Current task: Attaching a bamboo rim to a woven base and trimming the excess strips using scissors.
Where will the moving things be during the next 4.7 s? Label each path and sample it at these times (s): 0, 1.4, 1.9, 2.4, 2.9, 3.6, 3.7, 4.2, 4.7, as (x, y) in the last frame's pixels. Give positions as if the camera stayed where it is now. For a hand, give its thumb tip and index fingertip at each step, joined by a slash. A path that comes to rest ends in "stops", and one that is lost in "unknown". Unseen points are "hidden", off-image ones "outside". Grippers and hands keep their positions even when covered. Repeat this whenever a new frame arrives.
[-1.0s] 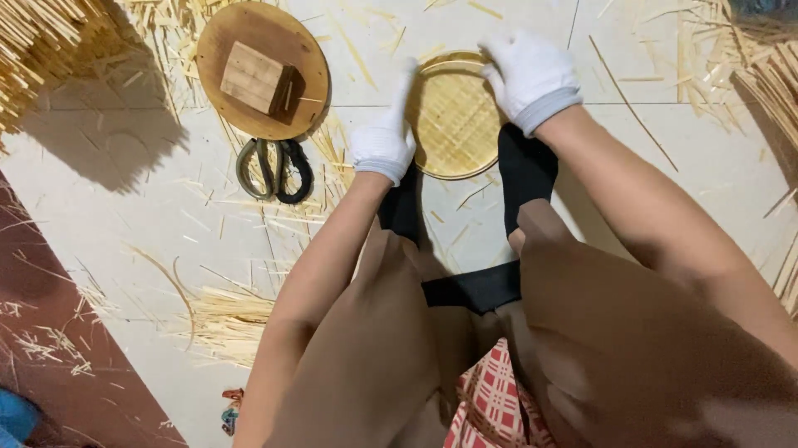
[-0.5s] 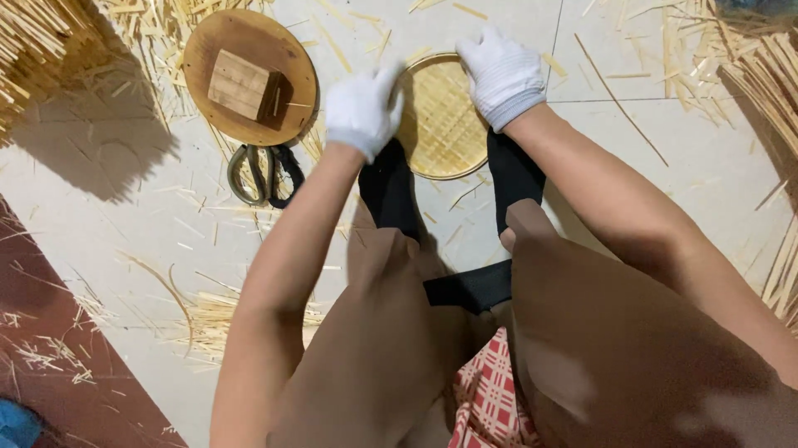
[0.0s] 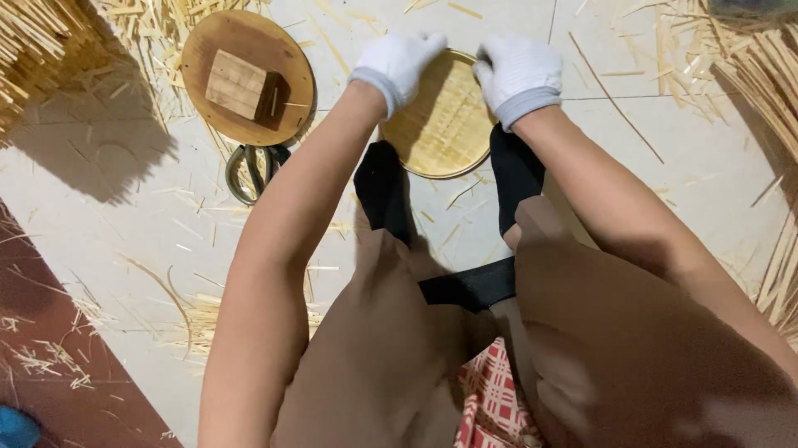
round woven bamboo tray with rim: (440, 113) (446, 128) (445, 129) (445, 127) (456, 18) outside outside (457, 9) outside
small purple clip: hidden hidden (445, 76) (447, 76) outside (559, 6) (555, 13) (549, 22) outside
left hand: (416, 65)/(434, 50) (391, 122)/(415, 68) (394, 117)/(418, 69) (418, 77)/(422, 69) (385, 55)/(388, 43) (393, 61)/(399, 55) (385, 56)/(395, 50) (395, 58)/(397, 58) (365, 82)/(372, 73)
right hand: (473, 63)/(484, 55) (455, 81)/(464, 59) (446, 82)/(448, 64) (457, 72)/(451, 64) (528, 10)/outside (530, 31)/(524, 13) (527, 32)/(520, 18) (527, 48)/(526, 34) outside

